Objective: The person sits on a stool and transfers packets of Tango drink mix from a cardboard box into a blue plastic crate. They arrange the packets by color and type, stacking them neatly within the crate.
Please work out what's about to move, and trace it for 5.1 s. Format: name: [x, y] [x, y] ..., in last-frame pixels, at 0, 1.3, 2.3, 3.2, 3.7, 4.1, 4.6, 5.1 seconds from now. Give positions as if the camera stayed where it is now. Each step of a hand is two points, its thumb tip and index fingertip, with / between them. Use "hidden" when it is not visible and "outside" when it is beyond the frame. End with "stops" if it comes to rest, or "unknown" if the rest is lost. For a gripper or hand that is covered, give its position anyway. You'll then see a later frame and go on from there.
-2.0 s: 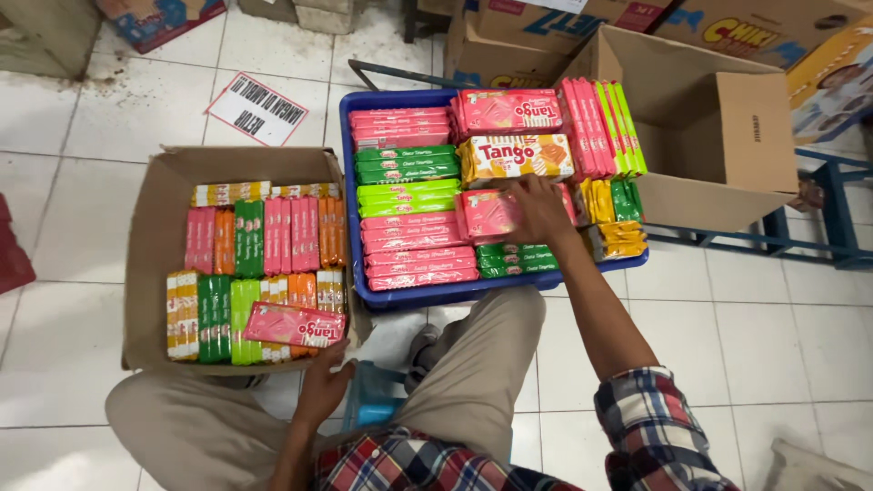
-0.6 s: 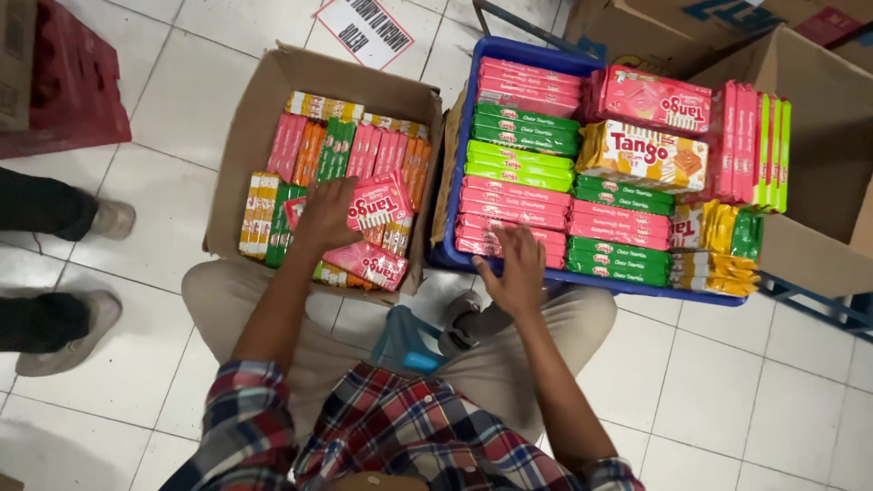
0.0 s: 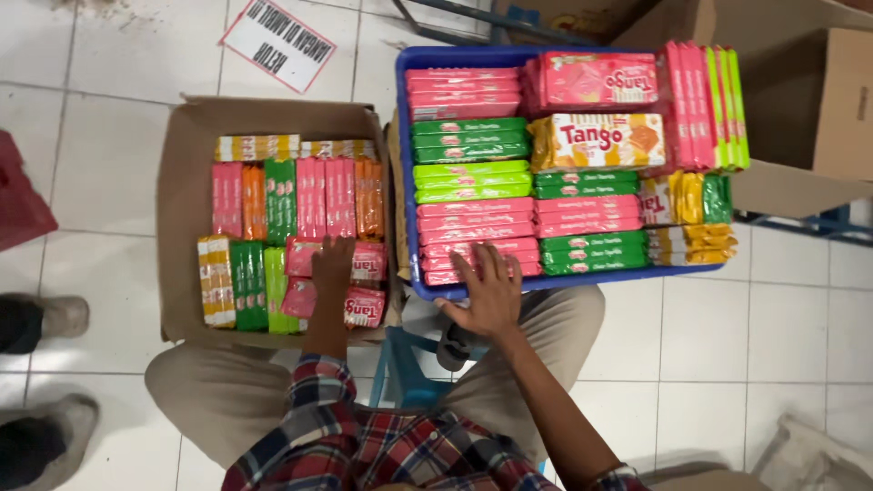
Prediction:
yellow-white Tango packet stack: [597, 140] [545, 172] [287, 290] [346, 294] stops
pink Tango packet stack: [595, 80] [595, 80] [595, 80] [595, 80] [582, 81] [566, 81] [487, 242] [371, 353]
left hand: [344, 247]/[350, 238] [420, 300]/[412, 278] [304, 324]/[257, 279] [447, 255]/[441, 228] [456, 248]/[428, 226] [457, 252]/[423, 227] [468, 288]/[415, 257] [367, 382]/[337, 323]
right hand: [435, 304]/[452, 255] [548, 208]/[560, 139] [397, 312]/[407, 256] [469, 266]/[467, 226] [591, 99]/[588, 39] [578, 123]/[577, 37] [523, 270]/[516, 187] [411, 377]/[383, 302]

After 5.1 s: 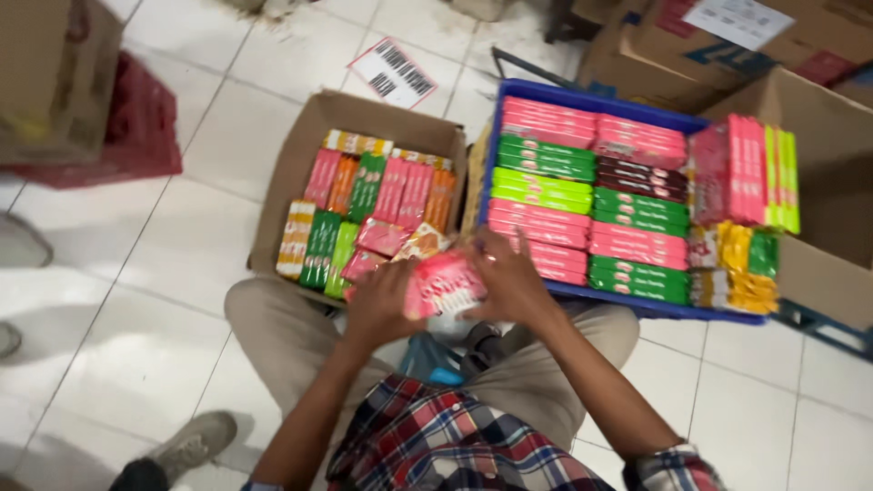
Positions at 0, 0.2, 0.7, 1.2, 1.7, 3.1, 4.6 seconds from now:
pink Tango packet stack: [439, 285] [354, 247] [379, 245] stops
pink Tango packet stack: [733, 170] [733, 170] [733, 170] [733, 170] [733, 170] [748, 136] [326, 234]
left hand: [422, 320]/[417, 258] [368, 277]/[327, 239] [397, 263]/[363, 234] [444, 275]/[446, 238] [490, 312]/[506, 268] [494, 297]/[507, 277] [347, 257]/[312, 227]
right hand: [463, 320]/[459, 246] [448, 273]/[465, 223] [452, 271]/[467, 231] [464, 266]/[473, 237] [659, 301]/[673, 295] [724, 163]/[778, 138] [455, 295]/[483, 237]

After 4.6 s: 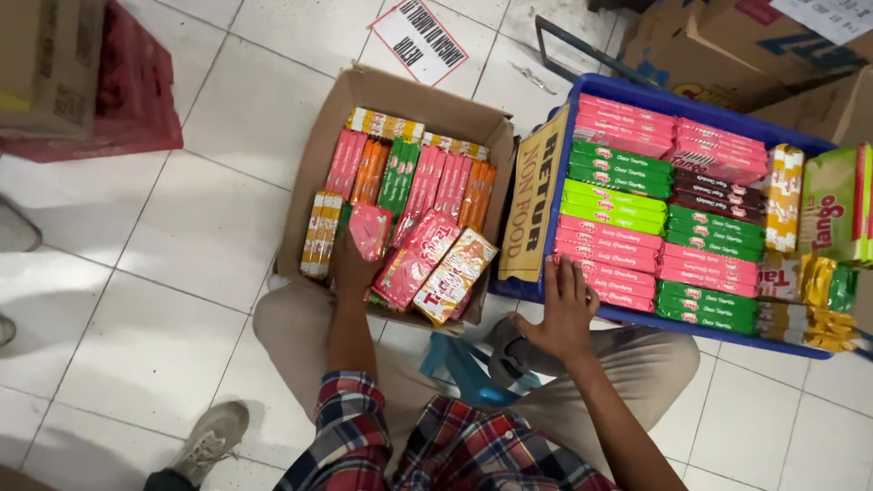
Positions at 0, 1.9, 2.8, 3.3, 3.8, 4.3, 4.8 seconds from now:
pink Tango packet stack: [366, 239] hidden [398, 252] [398, 252] [398, 252] hidden hidden
lime green Tango packet stack: [839, 205] [870, 192] [539, 284] [347, 239] [367, 243] [374, 235] [374, 235]
yellow-white Tango packet stack: [805, 326] [805, 326] [805, 326] [805, 326] [805, 326] [805, 326] [832, 323]
left hand: [383, 260]/[346, 225] [566, 287]/[569, 260] [558, 320]/[501, 241] [372, 268]/[319, 219] [387, 259]/[363, 236] [572, 318]/[590, 293] [563, 320]/[588, 288]
right hand: [513, 319]/[550, 259] [832, 215]/outside [534, 314]/[571, 269] [499, 305]/[520, 258] [502, 308]/[525, 260] [590, 299]/[612, 280] [786, 324]/[854, 313]

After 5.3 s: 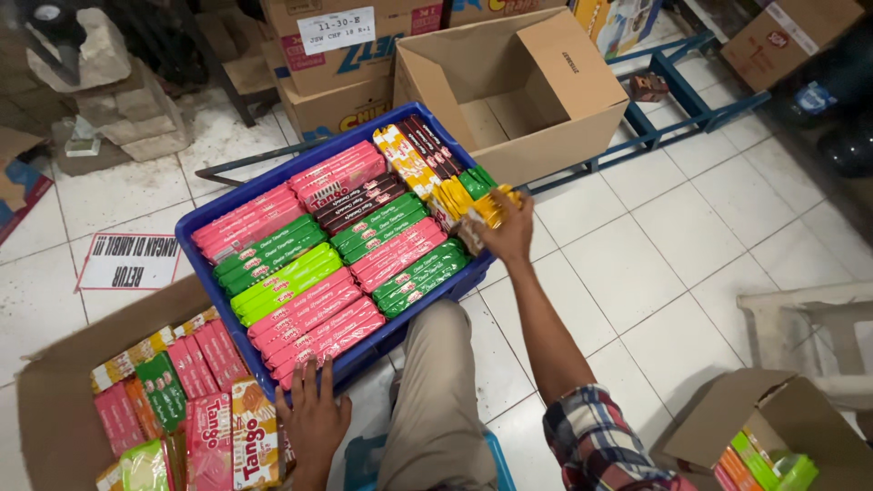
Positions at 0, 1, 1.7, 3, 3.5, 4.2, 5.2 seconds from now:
yellow-white Tango packet stack: [488, 217] [208, 456] [201, 356] [209, 377] stops
yellow-white Tango packet stack: [450, 200] [450, 200] [450, 200] [450, 200] [455, 206] [442, 200] [175, 464]
left hand: [343, 396]/[329, 361] [245, 484]/[167, 442] [223, 369]/[205, 326] [346, 360]/[326, 339] [353, 358]/[333, 334] [358, 363]/[321, 333] [216, 476]/[132, 472]
right hand: [475, 222]/[493, 191] [259, 385]/[249, 342] [250, 410]/[247, 375] [440, 258]/[441, 237] [455, 223]/[426, 204] [471, 236]/[439, 184] [296, 398]/[286, 361]

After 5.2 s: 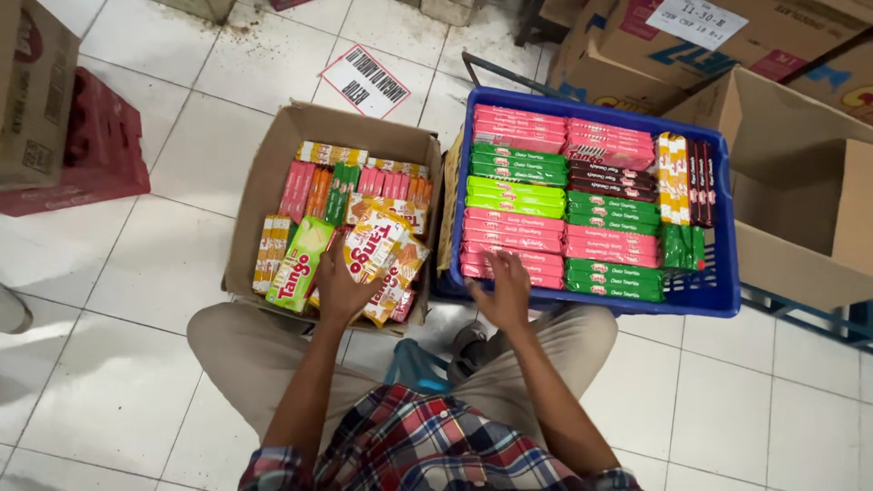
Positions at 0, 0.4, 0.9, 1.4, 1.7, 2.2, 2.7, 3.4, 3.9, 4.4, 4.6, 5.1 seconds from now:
pink Tango packet stack: hidden hidden hidden hidden hidden [250, 225] [250, 225] [250, 225] [301, 248] [305, 258] stops
lime green Tango packet stack: [301, 263] [301, 263] [301, 263] [311, 256] [304, 254] [265, 210] [298, 154] [316, 182] stops
yellow-white Tango packet stack: [364, 254] [379, 261] [377, 268] [377, 268] [377, 268] [377, 268] [377, 268] [377, 268] [377, 268] [381, 263] [373, 255] [313, 216]
left hand: [380, 285]/[340, 235] [385, 285]/[367, 244] [390, 323]/[388, 308] [318, 271]/[314, 244] [336, 266]/[305, 222] [282, 201]/[237, 184] [246, 182]/[234, 183] [289, 214]/[273, 205] [327, 237]/[322, 223] [383, 284]/[380, 239] [379, 278]/[365, 229] [277, 227]/[276, 198]
right hand: [467, 282]/[484, 251] [465, 287]/[477, 261] [469, 291]/[481, 265] [431, 259]/[438, 239] [426, 256]/[437, 242] [269, 240]/[287, 183] [280, 156]/[298, 129] [294, 203]/[307, 191] [380, 273]/[374, 267] [408, 323]/[408, 313] [405, 323]/[411, 311] [288, 209]/[327, 161]

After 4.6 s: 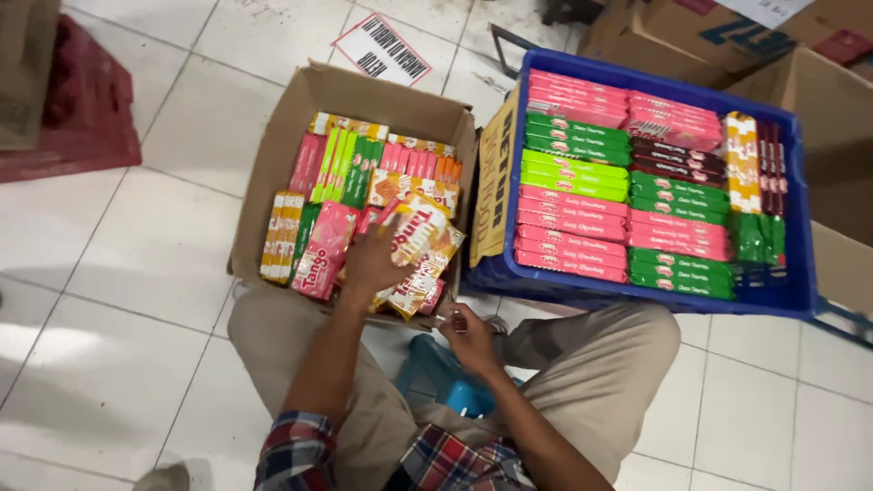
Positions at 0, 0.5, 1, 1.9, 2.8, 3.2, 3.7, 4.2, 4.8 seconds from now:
pink Tango packet stack: [378, 225] [378, 225] [378, 225] [378, 225] [387, 240] [384, 233] [351, 188] [351, 80] [345, 97]
yellow-white Tango packet stack: [405, 245] [344, 199] [324, 126] [312, 155] stops
left hand: [413, 272]/[398, 215] [303, 208]/[300, 174] [273, 205]/[259, 195] [279, 201]/[268, 191] [399, 265]/[382, 219] [395, 253]/[363, 202] [359, 198]/[323, 156] [328, 180]/[316, 158] [329, 189]/[319, 171]
right hand: [439, 324]/[446, 310] [319, 187]/[362, 132] [304, 112]/[316, 82] [275, 178]/[290, 164] [422, 288]/[419, 275] [434, 291]/[430, 276] [332, 186]/[369, 159] [348, 102]/[345, 55] [345, 116]/[336, 77]

